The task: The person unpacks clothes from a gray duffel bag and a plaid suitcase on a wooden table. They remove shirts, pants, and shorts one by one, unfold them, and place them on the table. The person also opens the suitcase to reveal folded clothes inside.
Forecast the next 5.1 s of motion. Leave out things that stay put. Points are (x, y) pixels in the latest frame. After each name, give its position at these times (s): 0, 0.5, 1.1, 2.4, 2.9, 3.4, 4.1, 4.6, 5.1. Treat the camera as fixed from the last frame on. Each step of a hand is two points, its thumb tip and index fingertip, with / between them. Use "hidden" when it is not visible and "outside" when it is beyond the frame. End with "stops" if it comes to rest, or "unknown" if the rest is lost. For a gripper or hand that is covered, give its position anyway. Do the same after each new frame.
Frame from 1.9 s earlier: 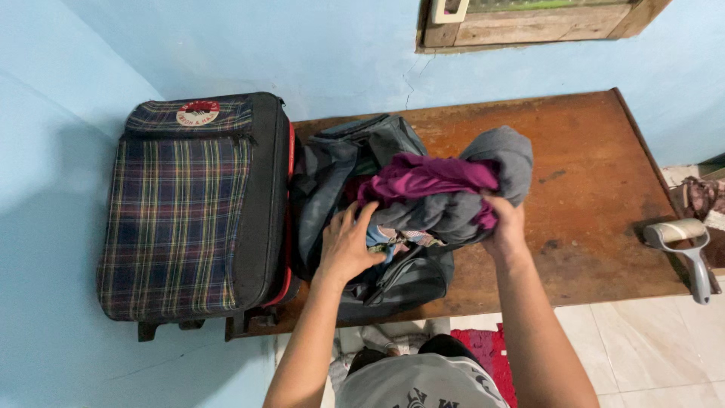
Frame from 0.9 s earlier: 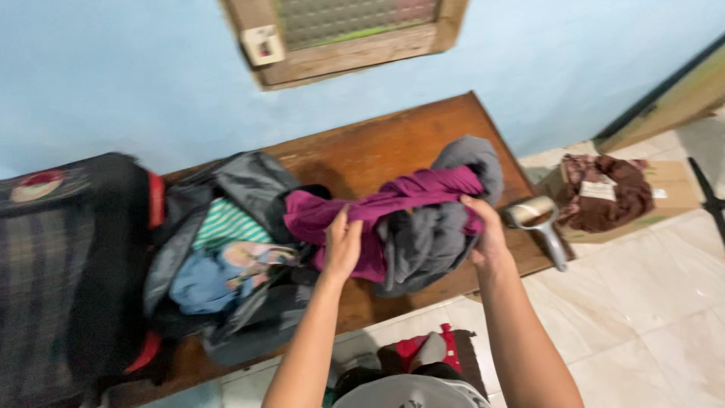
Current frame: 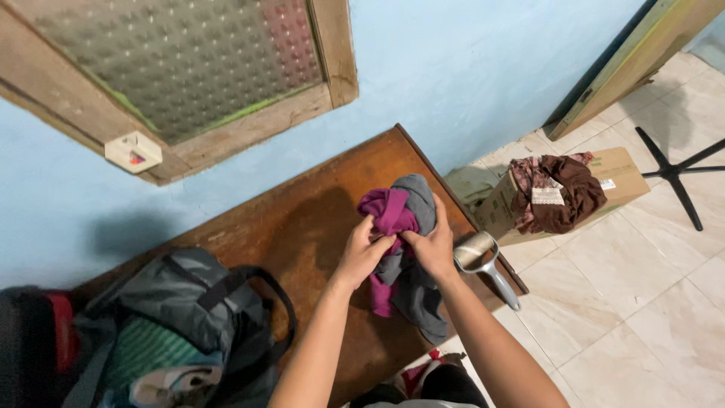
magenta and gray clothes bundle: (404, 236) (387, 138) (375, 154) (377, 137) stops
blue pants with patterned trim: (172, 385) (172, 385) (172, 385) (172, 385) (168, 363) (180, 340) (274, 318) (334, 342) (429, 325)
left hand: (393, 237)/(395, 218) (385, 168)/(357, 144) (361, 178)/(350, 175) (199, 344)/(194, 333) outside/(116, 392) (137, 360)/(149, 341) (231, 281)/(242, 276) outside/(358, 316) (341, 305)/(347, 300)
right hand: (404, 231)/(432, 192) (392, 150)/(418, 118) (396, 191)/(401, 153) (220, 341)/(198, 304) (174, 335)/(167, 333) (155, 317)/(148, 292) (303, 299)/(300, 274) (398, 273)/(391, 265) (489, 316)/(471, 293)

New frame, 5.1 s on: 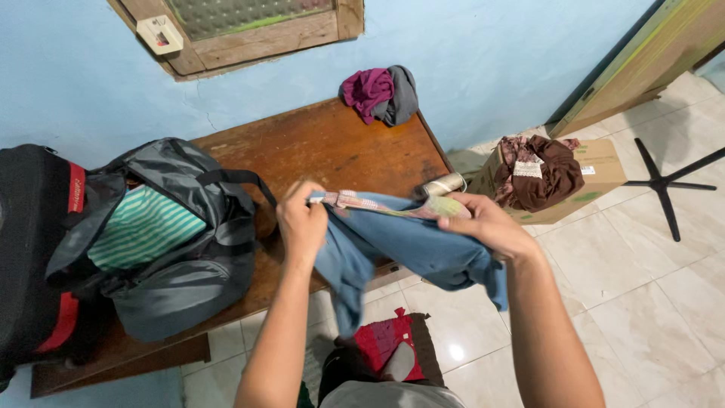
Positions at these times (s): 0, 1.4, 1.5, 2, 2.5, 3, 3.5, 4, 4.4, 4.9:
blue pants with patterned trim: (391, 240) (378, 221) (381, 230) (316, 275) (253, 313) (343, 260) (429, 209) (432, 176) (411, 161) (408, 160)
lint roller: (446, 186) (446, 198) (444, 201) (377, 205) (299, 244) stops
left hand: (314, 199)/(320, 195) (376, 215)/(368, 203) (377, 222)/(363, 208) (299, 275)/(276, 271) (244, 325)/(230, 315) (322, 267)/(330, 252) (367, 179)/(370, 175) (407, 125)/(395, 121) (414, 179)/(389, 159) (397, 184)/(396, 172)
right hand: (441, 223)/(430, 209) (446, 229)/(463, 209) (447, 233)/(456, 215) (384, 234)/(390, 222) (309, 272)/(313, 252) (383, 224)/(371, 225) (488, 194)/(477, 168) (464, 131)/(456, 104) (430, 178)/(439, 145) (438, 172)/(435, 165)

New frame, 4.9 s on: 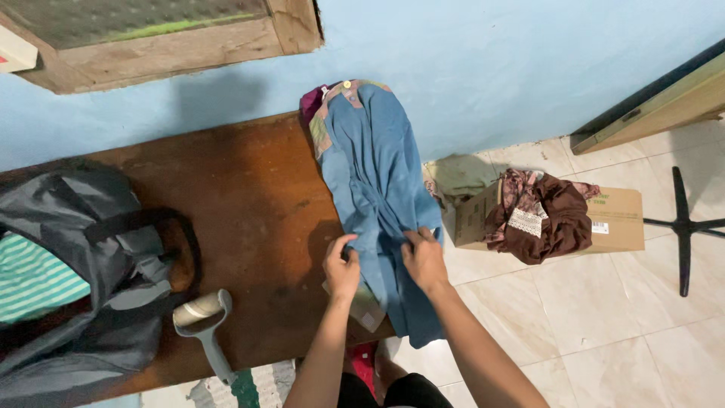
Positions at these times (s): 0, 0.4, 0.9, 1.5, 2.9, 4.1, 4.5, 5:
blue pants with patterned trim: (379, 206) (378, 214) (369, 208) (365, 192) stops
green striped shirt: (36, 279) (36, 279) (36, 279) (36, 279) outside outside outside outside
left hand: (351, 248)/(353, 234) (357, 255)/(340, 236) (377, 266)/(359, 234) (228, 304)/(216, 286) (13, 304)/(15, 296) outside outside/(126, 382) outside
right hand: (406, 244)/(405, 231) (379, 266)/(390, 232) (405, 273)/(416, 247) (247, 304)/(245, 283) (65, 255)/(53, 242) (48, 347)/(62, 303) outside/(163, 386) outside

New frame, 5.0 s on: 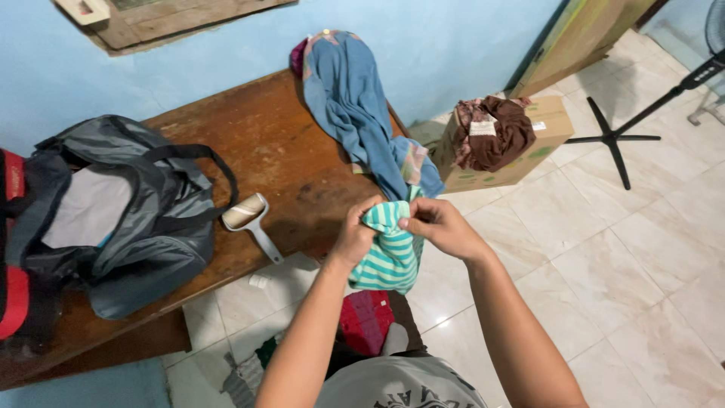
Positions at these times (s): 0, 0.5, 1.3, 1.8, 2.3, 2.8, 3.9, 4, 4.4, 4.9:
green striped shirt: (387, 247) (412, 275) (359, 244) (374, 183) (395, 110) (366, 104) stops
left hand: (385, 223)/(384, 220) (390, 207)/(395, 190) (319, 199)/(334, 195) (388, 194)/(385, 178) (357, 66)/(360, 69) (351, 108)/(319, 103) (332, 190)/(319, 179) (314, 197)/(303, 186) (193, 256)/(183, 246) (105, 242)/(102, 234)
right hand: (398, 224)/(399, 214) (409, 216)/(424, 200) (392, 228)/(384, 197) (384, 159)/(387, 121) (416, 117)/(400, 102) (365, 95)/(375, 65) (363, 150)/(362, 131) (337, 159)/(335, 140) (205, 216)/(197, 203) (119, 234)/(108, 228)

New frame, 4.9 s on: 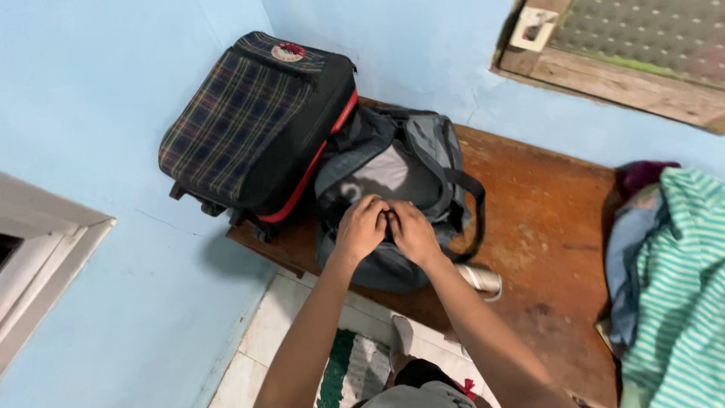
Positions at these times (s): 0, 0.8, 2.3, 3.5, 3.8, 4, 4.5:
light gray ribbed shirt: (378, 173) (381, 171) (399, 236) outside outside outside outside
left hand: (381, 214)/(383, 207) (351, 191)/(357, 165) (408, 206)/(431, 211) outside outside/(670, 391) outside/(714, 396) (685, 363)/(674, 351)
right hand: (392, 217)/(389, 205) (393, 197)/(390, 188) (432, 238)/(439, 226) outside outside outside outside

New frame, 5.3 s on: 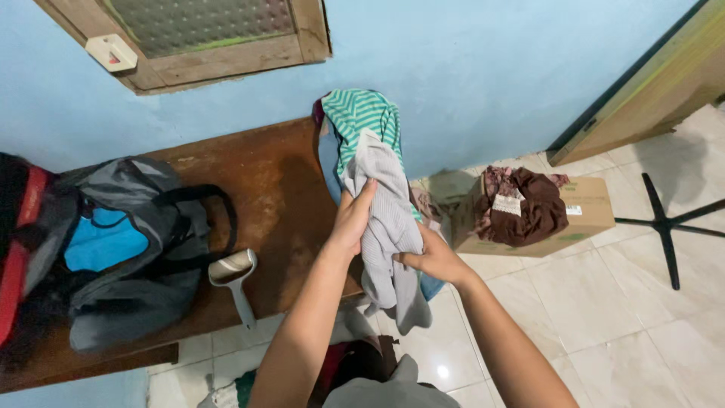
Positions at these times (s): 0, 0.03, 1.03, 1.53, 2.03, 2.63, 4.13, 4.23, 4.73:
light gray ribbed shirt: (387, 227) (388, 228) (377, 190) (371, 186) (371, 174) (373, 167) stops
bright blue shorts: (104, 240) (104, 240) (104, 240) (104, 240) (104, 240) (104, 240) (125, 229) (110, 230) (106, 241)
left hand: (372, 184)/(371, 169) (369, 178)/(368, 164) (358, 191)/(343, 169) (369, 235)/(360, 227) (366, 278)/(359, 258) (222, 312)/(218, 298) (91, 271)/(100, 268) (90, 268)/(107, 268) (105, 268)/(96, 248)
right hand: (397, 258)/(399, 214) (397, 253)/(394, 217) (372, 178)/(377, 148) (401, 236)/(402, 211) (404, 264)/(404, 237) (239, 295)/(232, 272) (129, 245)/(132, 239) (120, 241)/(120, 235) (101, 282)/(97, 270)

